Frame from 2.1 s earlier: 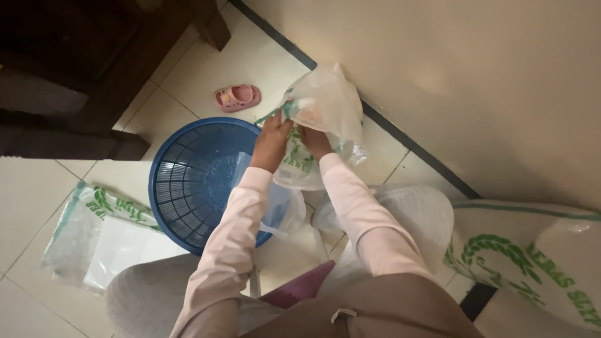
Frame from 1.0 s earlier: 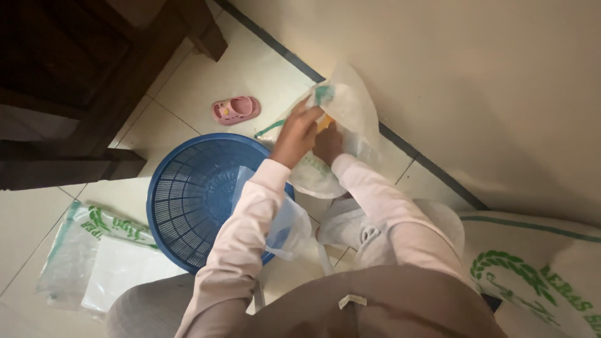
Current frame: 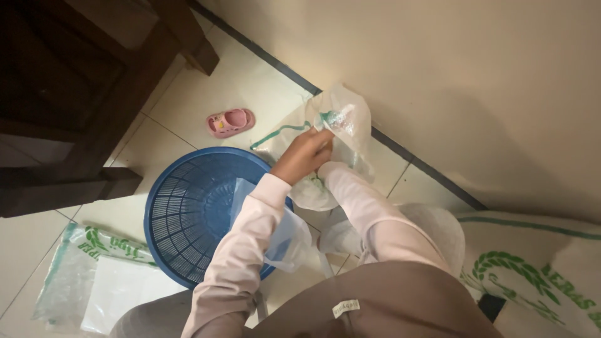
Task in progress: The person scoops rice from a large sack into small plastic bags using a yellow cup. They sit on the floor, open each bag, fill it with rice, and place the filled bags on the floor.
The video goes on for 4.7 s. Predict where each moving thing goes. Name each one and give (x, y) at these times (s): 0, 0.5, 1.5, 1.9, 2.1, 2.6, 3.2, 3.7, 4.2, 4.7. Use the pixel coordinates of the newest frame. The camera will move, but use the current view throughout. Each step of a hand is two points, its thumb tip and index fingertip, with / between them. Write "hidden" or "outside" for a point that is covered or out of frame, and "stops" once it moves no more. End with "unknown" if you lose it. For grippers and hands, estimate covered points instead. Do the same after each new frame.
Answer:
open translucent rice sack with green print: (329, 144) (323, 145) (327, 137) (328, 154) (328, 161) (332, 161) (334, 156) (333, 153) (328, 156) (326, 158)
left hand: (327, 154)/(333, 142) (323, 153)/(331, 142) (366, 157)/(377, 138) (335, 146)/(346, 123) (321, 150)/(342, 127) (323, 153)/(343, 132) (324, 154)/(345, 127) (326, 154)/(340, 135) (322, 156)/(340, 134) (324, 158)/(344, 130)
right hand: (323, 133)/(332, 124) (312, 137)/(311, 126) (313, 140)/(314, 132) (312, 143)/(310, 135) (307, 164)/(309, 165) (318, 160)/(315, 168) (306, 164)/(303, 151) (319, 145)/(319, 131) (325, 132)/(330, 123) (316, 163)/(315, 164)

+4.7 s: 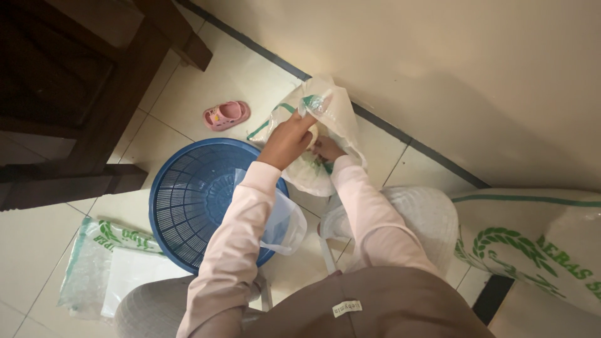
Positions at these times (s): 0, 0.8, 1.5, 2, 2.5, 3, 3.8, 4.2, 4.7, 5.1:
yellow-orange plastic cup: (313, 137) (313, 137) (311, 136) (308, 132) (318, 128) (336, 129) (342, 137) (275, 163) (248, 194) (249, 198)
small clear plastic bag: (281, 221) (281, 221) (281, 221) (281, 221) (281, 221) (281, 221) (277, 193) (273, 196) (268, 213) (262, 217)
open translucent rice sack with green print: (315, 136) (320, 133) (317, 135) (311, 145) (316, 164) (313, 177) stops
left hand: (307, 135)/(323, 105) (304, 134)/(323, 101) (303, 135)/(317, 112) (292, 134)/(309, 96) (289, 140)/(305, 113) (288, 207)/(283, 189) (251, 200)/(259, 180) (247, 205)/(240, 179) (244, 214)/(222, 186) (241, 215)/(216, 188)
right hand: (311, 145)/(310, 146) (313, 144)/(313, 143) (319, 134)/(315, 128) (315, 136)/(313, 140) (340, 138)/(335, 143) (364, 140)/(360, 147) (386, 143)/(384, 155) (319, 157)/(320, 169) (276, 185)/(278, 193) (260, 192)/(267, 190)

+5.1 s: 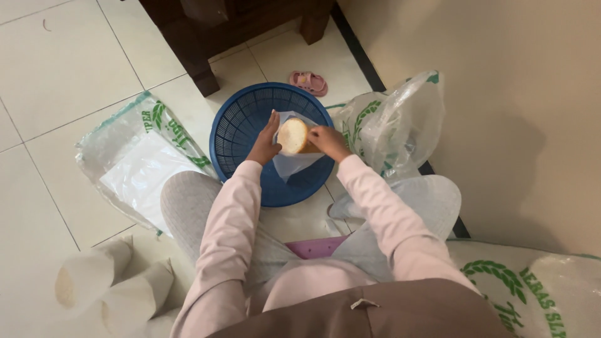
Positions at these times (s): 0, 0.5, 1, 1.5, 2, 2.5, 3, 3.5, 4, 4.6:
yellow-orange plastic cup: (295, 137) (281, 137) (293, 128) (293, 121) (329, 110) (342, 153) (329, 149) (329, 158) (327, 126) (315, 143)
small clear plastic bag: (296, 158) (289, 157) (286, 160) (282, 159) (289, 144) (292, 145) (296, 146) (291, 151) (276, 146) (272, 145)
left hand: (279, 147)/(279, 112) (276, 146)/(275, 112) (276, 151)/(275, 115) (277, 151)/(272, 116) (276, 153)/(268, 117) (283, 132)/(284, 108) (297, 156)/(295, 130) (298, 152)/(297, 139) (241, 135)/(242, 135) (249, 137)/(246, 142)
right hand: (308, 137)/(312, 140) (289, 139)/(291, 138) (286, 142)/(283, 138) (298, 149)/(297, 148) (321, 129)/(324, 135) (300, 147)/(318, 145) (305, 147)/(311, 141) (299, 158)/(312, 147) (309, 145)/(314, 126) (294, 149)/(296, 134)

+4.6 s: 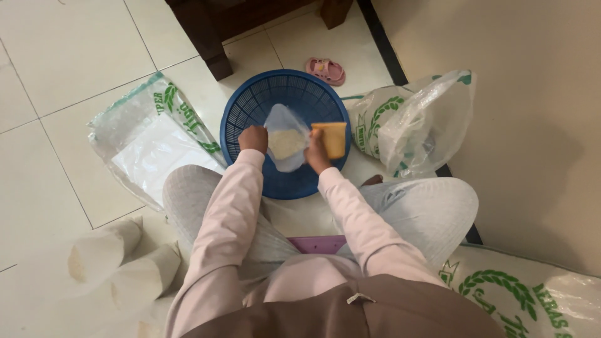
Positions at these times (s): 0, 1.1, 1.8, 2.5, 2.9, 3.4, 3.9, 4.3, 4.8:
yellow-orange plastic cup: (331, 140) (332, 110) (454, 117) (390, 111) hidden hidden hidden hidden hidden
small clear plastic bag: (286, 139) (289, 136) (273, 126) stops
open translucent rice sack with green print: (413, 125) (413, 125) (413, 125) (416, 103) (418, 88) (418, 81) (415, 80) (413, 81) (417, 91)
left hand: (263, 129)/(260, 134) (266, 138)/(259, 146) (398, 119)/(376, 96) (374, 113)/(367, 103) (380, 109)/(371, 118) (385, 106)/(379, 109) (370, 111)/(367, 112) (374, 114)/(372, 116) (387, 114)/(386, 113)
right hand: (308, 144)/(312, 129) (312, 120)/(316, 111) (481, 129)/(479, 145) (377, 125)/(379, 124) (382, 119)/(389, 110) (361, 121)/(380, 110) (385, 108)/(399, 95) (370, 115)/(382, 104) (357, 115)/(363, 108)

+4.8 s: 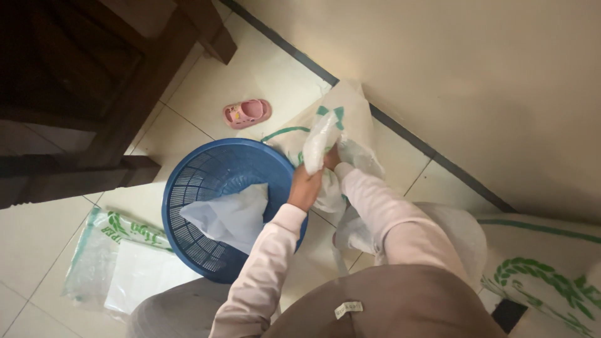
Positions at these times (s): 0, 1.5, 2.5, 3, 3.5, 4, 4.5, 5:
yellow-orange plastic cup: hidden (336, 150) (355, 152) (352, 152) (247, 193) (213, 219) (231, 214) (246, 211)
small clear plastic bag: (228, 216) (228, 216) (228, 216) (246, 219) (245, 208) (261, 220) (259, 227) (252, 228)
open translucent rice sack with green print: (332, 146) (342, 163) (331, 202) stops
left hand: (323, 164)/(323, 159) (319, 161)/(305, 146) (253, 191)/(251, 182) (224, 226)/(220, 221) (238, 228)/(230, 227) (239, 233)/(221, 218) (232, 241)/(214, 223) (229, 244)/(211, 226)
right hand: (309, 146)/(311, 133) (361, 150)/(359, 156) (393, 156)/(385, 157) (395, 152)/(385, 156) (285, 179)/(278, 186) (240, 202)/(242, 209) (253, 196)/(254, 202) (258, 194)/(258, 198)

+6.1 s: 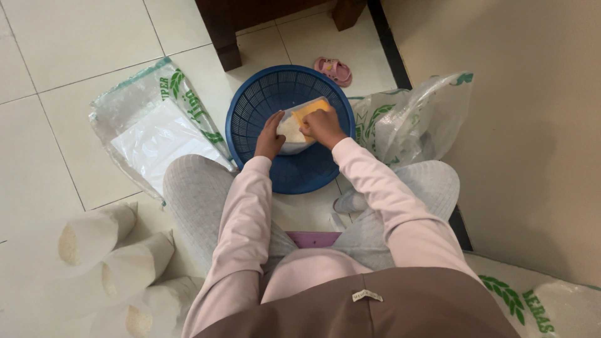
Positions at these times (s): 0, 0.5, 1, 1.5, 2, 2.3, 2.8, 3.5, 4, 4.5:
yellow-orange plastic cup: (309, 116) (312, 110) (306, 108) (403, 102) (415, 131) (402, 115) hidden hidden hidden (380, 112)
small clear plastic bag: (294, 133) (291, 135) (291, 136) (303, 126) (289, 120) stops
open translucent rice sack with green print: (413, 122) (413, 122) (413, 122) (413, 122) (410, 123) (408, 120) (417, 107) (411, 99) (421, 97) (418, 95)
left hand: (281, 138)/(284, 112) (282, 137)/(284, 111) (281, 133)/(280, 108) (313, 123)/(317, 108) (382, 128)/(369, 109) (371, 120)/(368, 114) (361, 117)/(361, 113) (365, 119)/(366, 120) (383, 125)/(386, 118) (376, 110)/(376, 107)
right hand: (300, 130)/(305, 125) (303, 135)/(303, 135) (306, 137)/(302, 135) (441, 119)/(439, 128) (431, 132)/(429, 135) (397, 125)/(398, 123) (378, 116)/(379, 111) (358, 116)/(362, 110) (364, 117)/(362, 117) (393, 106)/(383, 108)

